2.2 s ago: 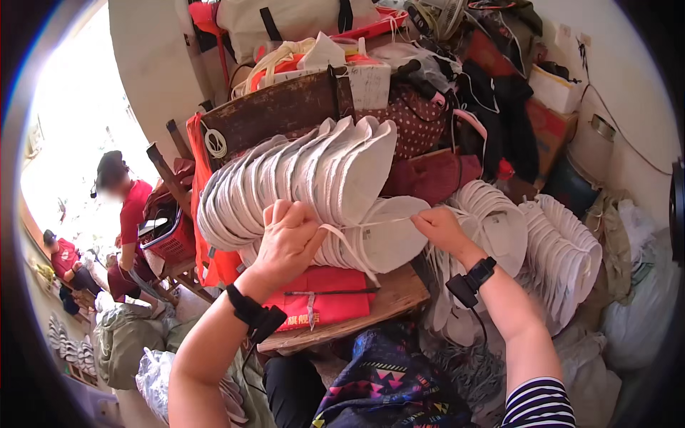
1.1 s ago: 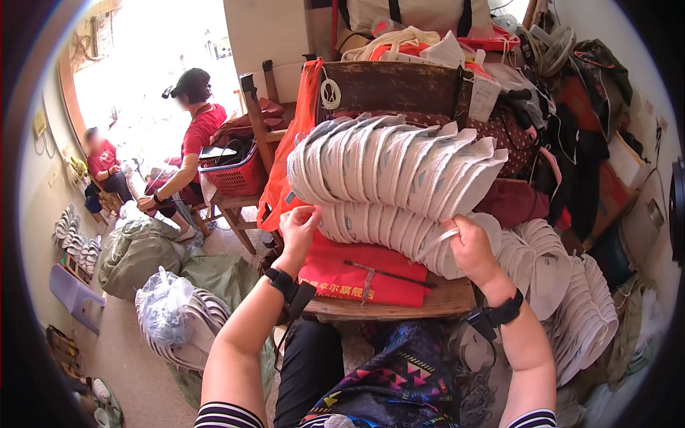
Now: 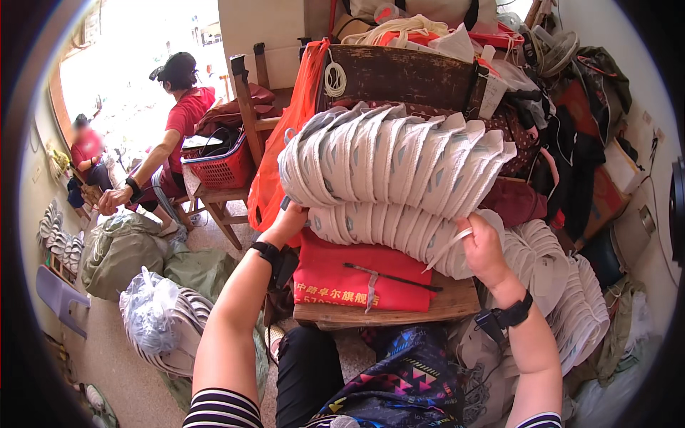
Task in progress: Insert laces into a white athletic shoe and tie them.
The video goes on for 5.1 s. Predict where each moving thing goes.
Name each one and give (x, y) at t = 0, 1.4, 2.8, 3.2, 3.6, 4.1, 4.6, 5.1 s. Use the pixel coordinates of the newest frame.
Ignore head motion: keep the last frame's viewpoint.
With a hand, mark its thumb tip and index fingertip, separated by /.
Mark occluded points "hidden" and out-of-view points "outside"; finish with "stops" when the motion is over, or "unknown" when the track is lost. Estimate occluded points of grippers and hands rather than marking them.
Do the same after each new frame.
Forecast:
bundle of white shoe uppers: (394, 184) (458, 189) (443, 188) (429, 185) (430, 185) (435, 188) (438, 184) (431, 185)
white tying string: (452, 243) (458, 237) (528, 287) (496, 263) (498, 255) (459, 293) (457, 281) (456, 269)
left hand: (310, 206)/(316, 194) (458, 192)/(454, 226) (536, 305)/(532, 291) (470, 252)/(483, 244) (470, 259)/(472, 254) (464, 248)/(466, 247) (473, 244)/(481, 239) (462, 238)/(469, 234)
right hand: (460, 221)/(464, 228) (450, 253)/(461, 251) (494, 266)/(494, 255) (512, 244)/(511, 265) (519, 251)/(520, 263) (453, 326)/(454, 316) (478, 235)/(477, 219) (473, 236)/(479, 230)

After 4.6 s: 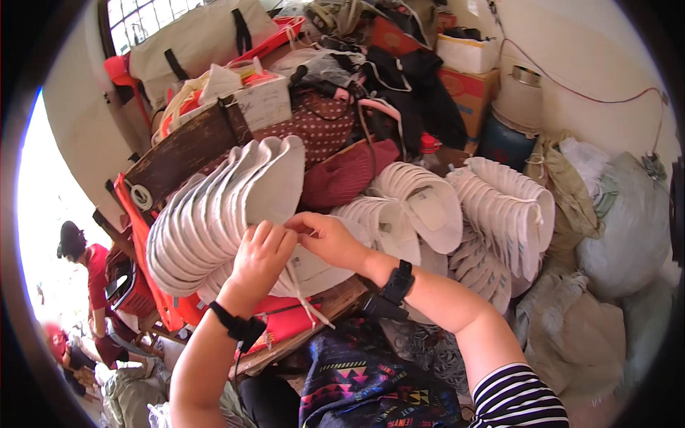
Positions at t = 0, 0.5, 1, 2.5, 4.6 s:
bundle of white shoe uppers: (236, 223) (237, 225) (234, 224) (278, 162) (476, 147)
white tying string: (300, 287) (291, 278) (273, 246) (331, 320) hidden
left hand: (288, 250)/(289, 242) (275, 252)/(276, 246) (251, 292)/(249, 288) (186, 282)/(189, 270) (240, 365)/(246, 360)
right hand: (296, 237)/(287, 224) (294, 239)/(294, 232) (295, 214)/(290, 207) (293, 235)/(291, 198) (395, 176)/(394, 165)

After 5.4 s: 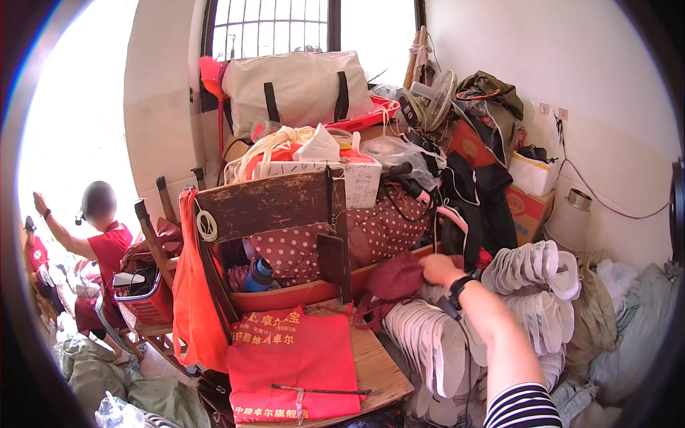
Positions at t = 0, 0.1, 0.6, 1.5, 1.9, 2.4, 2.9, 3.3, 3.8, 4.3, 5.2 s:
maroon striped cloth: (394, 280) (407, 262) (376, 142) (370, 223) stops
thin black lacing tool: (320, 389) (320, 389) (320, 389) (320, 389) (320, 389) (320, 389) (320, 389) (320, 389) (320, 389) (319, 366) (344, 359)
right hand: (426, 266)/(423, 266) (432, 237)/(424, 236) (400, 124)/(392, 111) (377, 410)/(373, 409) outside outside outside outside (376, 402)/(374, 396) (362, 376)/(359, 370) (362, 377)/(375, 351)

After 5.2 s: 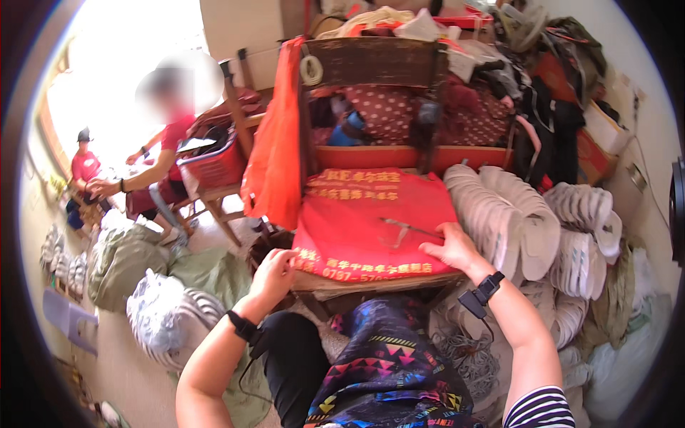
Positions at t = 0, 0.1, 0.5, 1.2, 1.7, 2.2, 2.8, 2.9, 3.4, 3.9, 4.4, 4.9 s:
red bag with yellow lettering: (372, 225) (373, 226) (378, 222) (381, 213) stops
thin black lacing tool: (412, 228) (405, 243) (415, 279) (450, 225) (404, 207) (404, 207) (403, 207) (403, 207) (403, 207) hidden hidden hidden
gray-green woven sack: (560, 401) (560, 401) (560, 401) (560, 401) (560, 401) (560, 401) (560, 401) (560, 401) (550, 422) (549, 421) (546, 420) (542, 420)
left hand: (295, 265)/(295, 255) (287, 265)/(292, 252) (299, 258)/(298, 251) (308, 257)/(308, 252) (258, 298)/(258, 292) (219, 407)/(222, 409) (279, 342)/(279, 336) (297, 335)/(297, 330) (320, 322)/(316, 319) (315, 323)/(311, 320) (314, 321)/(310, 317) (301, 321)/(299, 319)
right hand: (424, 249)/(440, 228) (425, 269)/(435, 237) (449, 253)/(449, 248) (474, 236)/(468, 228) (421, 207)/(422, 203) (428, 267)/(423, 266) (526, 330)/(525, 328) (543, 344)/(543, 343) (530, 398)/(529, 410) (523, 415)/(521, 411) unknown

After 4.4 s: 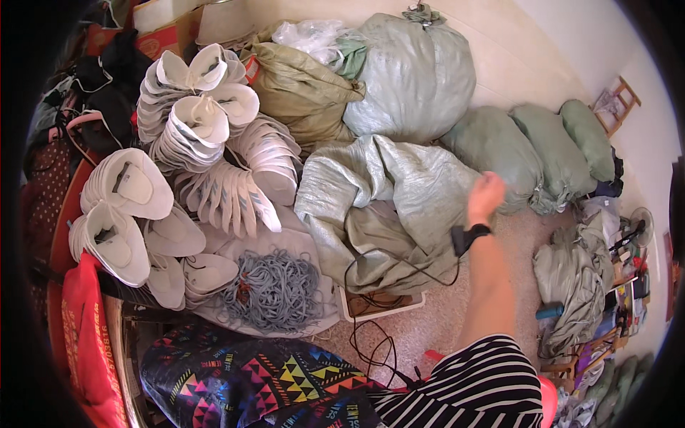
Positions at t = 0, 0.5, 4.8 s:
gray-green woven sack: (385, 212) (387, 210) (416, 210)
left hand: outside outside (117, 417)/(119, 413)
right hand: (484, 178)/(488, 173) (359, 222)/(372, 213) (448, 169)/(447, 172)

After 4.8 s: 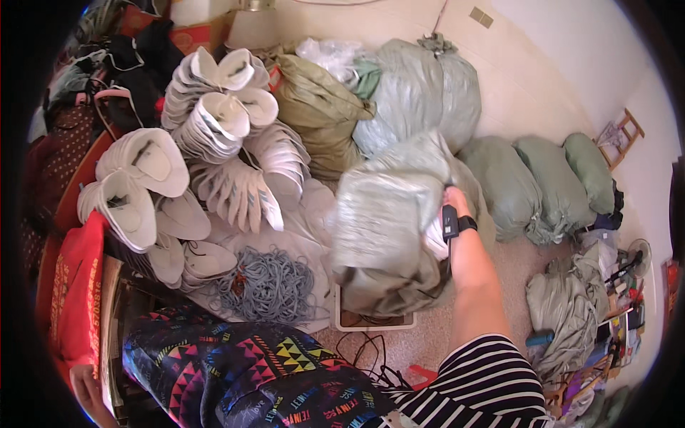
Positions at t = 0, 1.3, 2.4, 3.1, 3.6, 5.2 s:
gray-green woven sack: (401, 225) (324, 251) (324, 251) (324, 251) hidden hidden
bundle of white shoe uppers with blue marks: (435, 235) (362, 236) (441, 168) hidden hidden outside
left hand: (89, 378)/(91, 375) (282, 318)/(284, 299) (116, 359)/(121, 359) outside outside outside
right hand: (433, 189)/(432, 192) (310, 293)/(319, 286) (459, 76)/(464, 89) unknown

